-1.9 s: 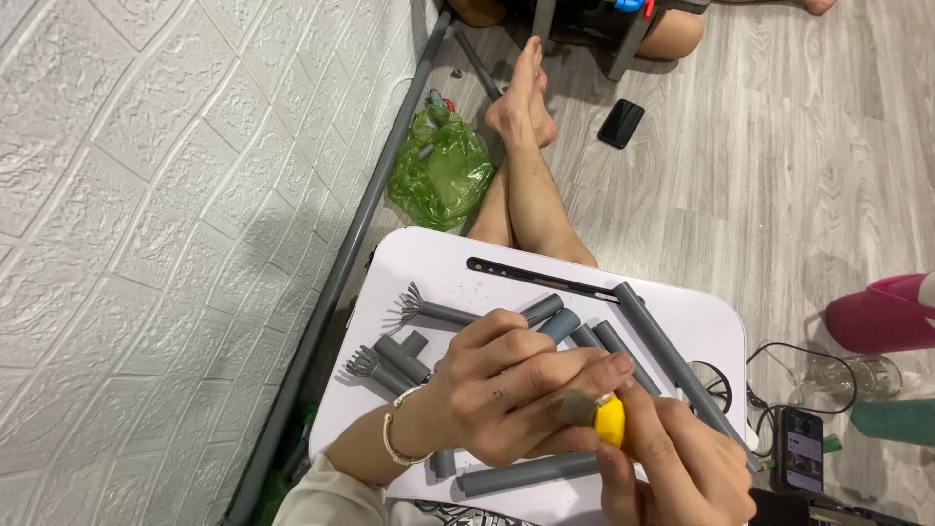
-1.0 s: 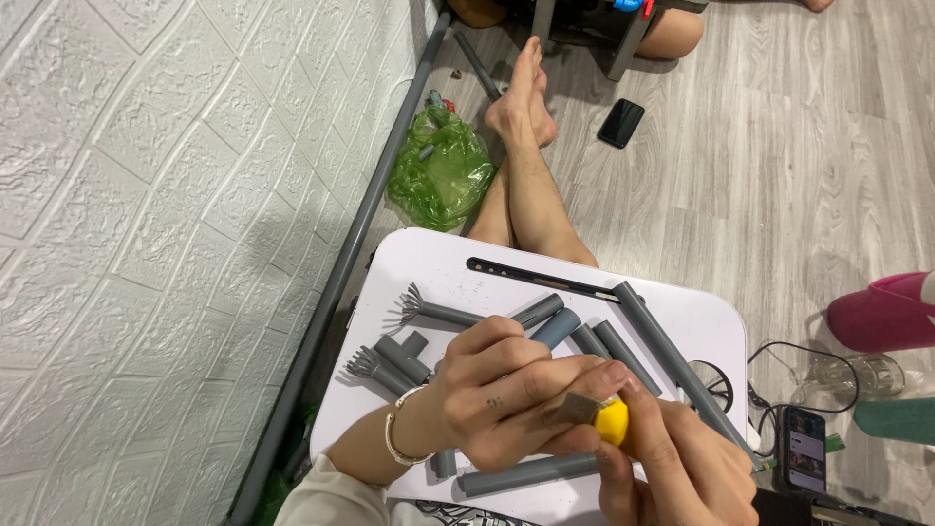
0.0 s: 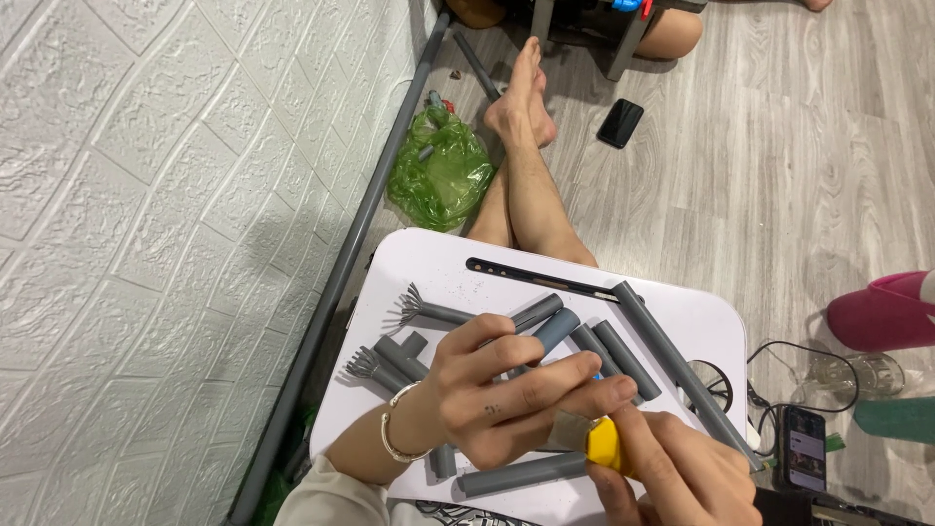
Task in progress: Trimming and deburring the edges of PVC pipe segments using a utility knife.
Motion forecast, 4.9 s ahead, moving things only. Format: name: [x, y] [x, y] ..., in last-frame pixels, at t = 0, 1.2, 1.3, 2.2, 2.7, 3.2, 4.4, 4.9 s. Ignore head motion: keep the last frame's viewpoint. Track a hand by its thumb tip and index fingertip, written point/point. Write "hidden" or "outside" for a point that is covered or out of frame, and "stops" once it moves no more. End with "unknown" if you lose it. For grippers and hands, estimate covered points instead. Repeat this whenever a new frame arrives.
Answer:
yellow utility knife: [605, 443] [608, 440] [609, 439] [620, 440] [610, 437] [646, 422] [585, 446] [584, 446]
left hand: [616, 392]/[624, 388] [612, 385]/[626, 379] [614, 385]/[626, 380] [614, 393]/[624, 379] [611, 382]/[626, 375] [613, 397]/[611, 387] [548, 508]/[490, 423] [556, 506]/[480, 428]
right hand: [595, 448]/[614, 401] [603, 447]/[624, 395] [603, 446]/[622, 394] [615, 446]/[635, 394] [605, 441]/[627, 388] [645, 429]/[665, 381] [570, 451]/[581, 391] [567, 452]/[579, 395]

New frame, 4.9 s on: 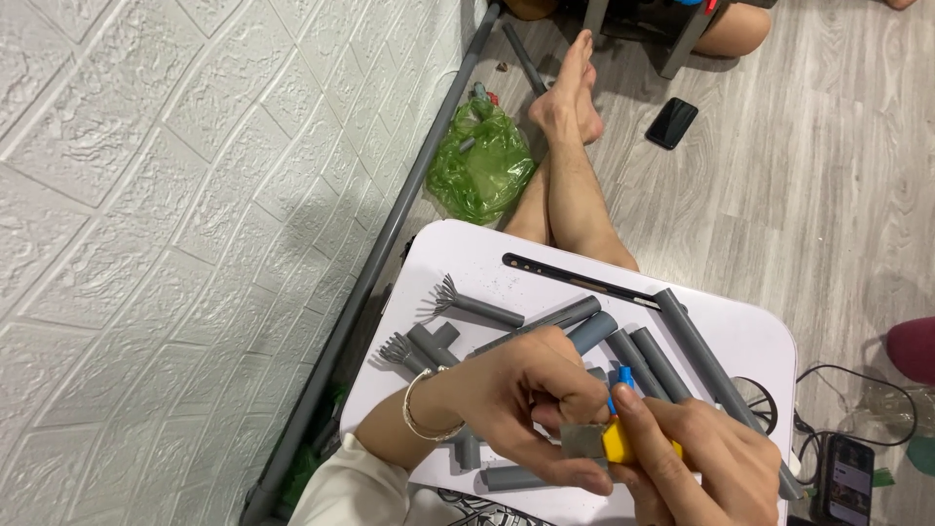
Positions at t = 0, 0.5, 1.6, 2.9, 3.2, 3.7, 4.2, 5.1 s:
yellow utility knife: [617, 443] [617, 440] [618, 441] [678, 415] [657, 434] [679, 405] [644, 391] [649, 392]
left hand: [593, 494]/[519, 413] [584, 488]/[512, 405] [580, 490]/[523, 399] [576, 425]/[559, 374] [599, 478]/[588, 365] [614, 431]/[602, 253] [626, 403]/[605, 274] [630, 402]/[625, 303]
right hand: [598, 447]/[614, 392] [605, 436]/[618, 391] [601, 438]/[614, 396] [673, 423]/[694, 366] [639, 441]/[651, 386] [674, 411]/[700, 359] [632, 395]/[662, 362] [632, 385]/[674, 355]

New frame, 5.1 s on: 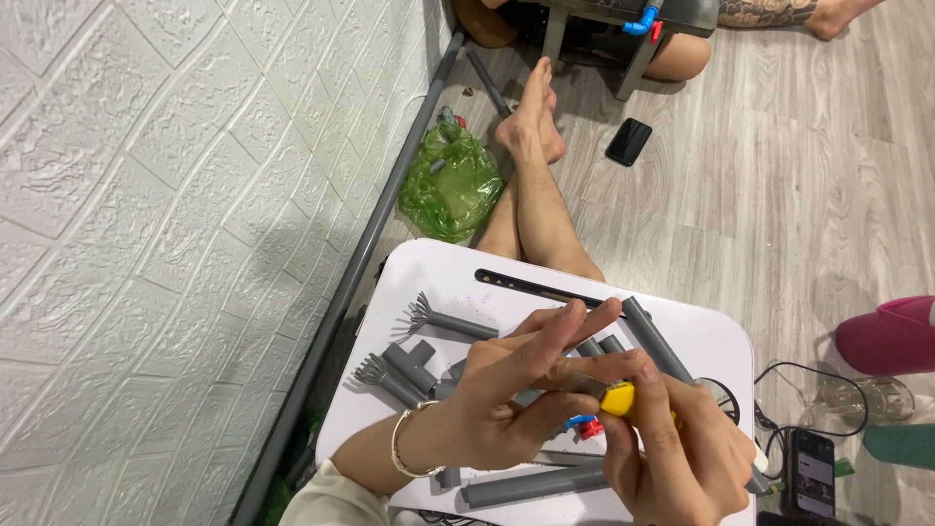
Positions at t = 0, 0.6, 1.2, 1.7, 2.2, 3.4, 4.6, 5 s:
yellow utility knife: [619, 399] [620, 400] [620, 403] [623, 404] [622, 404] [709, 382] [606, 421] [607, 413]
left hand: [598, 409]/[585, 313] [593, 412]/[593, 331] [597, 413]/[595, 349] [596, 409]/[596, 366] [599, 414]/[596, 378] [560, 366]/[574, 288] [625, 373]/[602, 397] [605, 361]/[579, 399]
right hand: [604, 393]/[640, 362] [604, 393]/[642, 360] [607, 397]/[645, 362] [607, 398]/[646, 363] [608, 398]/[646, 363] [705, 387]/[722, 340] [606, 429]/[619, 383] [605, 420]/[627, 371]

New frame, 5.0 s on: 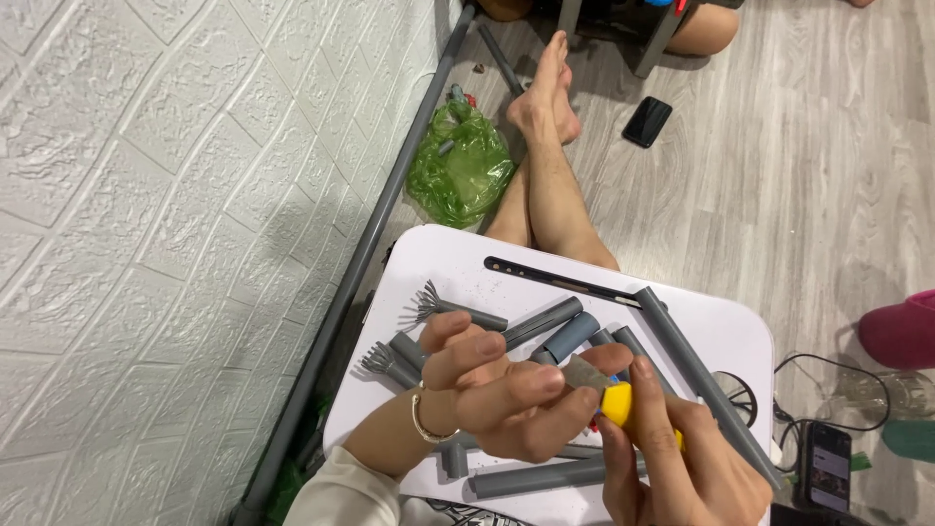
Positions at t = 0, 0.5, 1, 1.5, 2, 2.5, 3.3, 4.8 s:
yellow utility knife: [618, 403] [627, 409] [663, 394] [635, 396] [651, 414] [615, 437] [587, 459] [548, 447]
left hand: [619, 352]/[592, 394] [635, 359]/[624, 386] [623, 435]/[637, 320] [611, 378]/[610, 363] [539, 364]/[525, 345] [549, 381]/[532, 369] [526, 396]/[526, 382] [527, 398]/outside
right hand: [616, 409]/[640, 361] [627, 415]/[651, 366] [655, 401]/[695, 357] [629, 406]/[651, 364] [646, 426]/[658, 373] [602, 447]/[606, 398] [576, 476]/[583, 423] [530, 452]/[532, 420]

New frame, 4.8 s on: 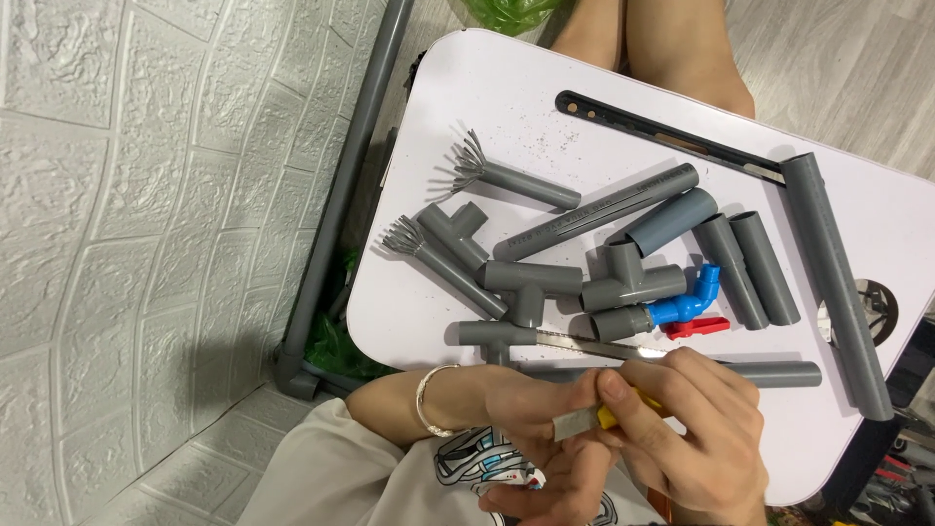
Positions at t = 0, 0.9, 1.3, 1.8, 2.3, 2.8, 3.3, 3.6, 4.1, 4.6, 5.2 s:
yellow utility knife: [608, 416] [622, 426] [606, 439] [607, 446] stops
left hand: [593, 362]/[524, 524] [593, 435]/[574, 466] [586, 365]/outside [591, 414]/[579, 487] [567, 446]/[534, 461] [573, 441]/[536, 446] [578, 407]/[585, 502] [588, 436]/[576, 488] [581, 399]/[588, 517] [578, 402]/[587, 524] [561, 467]/[582, 497]
right hand: [582, 413]/[592, 378] [587, 412]/[585, 403] [580, 443]/[592, 390] [581, 442]/[587, 400] [580, 447]/[579, 413] [580, 457]/[576, 413] [586, 457]/[590, 401] [582, 447]/[584, 412] [590, 464]/[587, 398] [583, 456]/[585, 398] [575, 444]/[582, 404]

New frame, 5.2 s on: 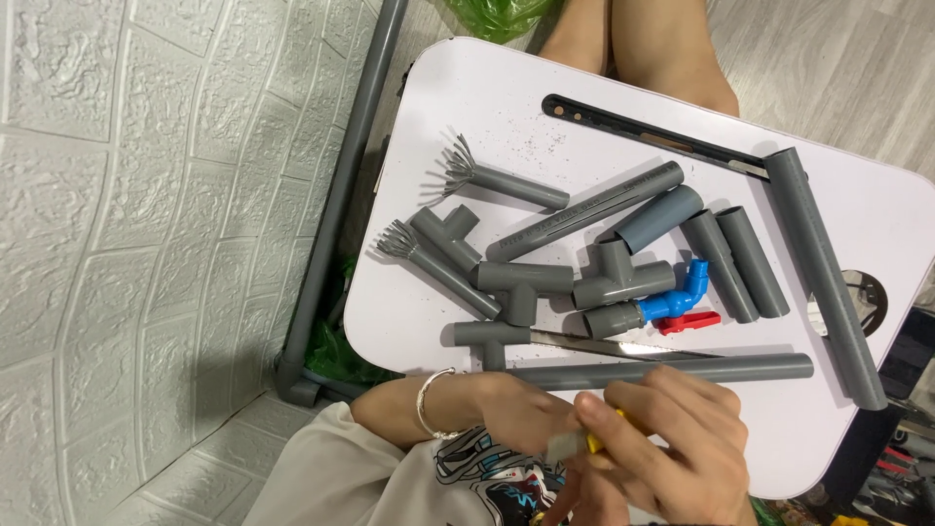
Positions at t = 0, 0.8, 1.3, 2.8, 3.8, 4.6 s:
left hand: [560, 464]/[581, 492] [576, 403]/[586, 505] [585, 408]/[593, 524] [571, 394]/[590, 519] [568, 411]/[592, 506] [574, 426]/[575, 479]
right hand: [566, 435]/[572, 395] [576, 443]/[577, 398] [573, 449]/[574, 404] stops

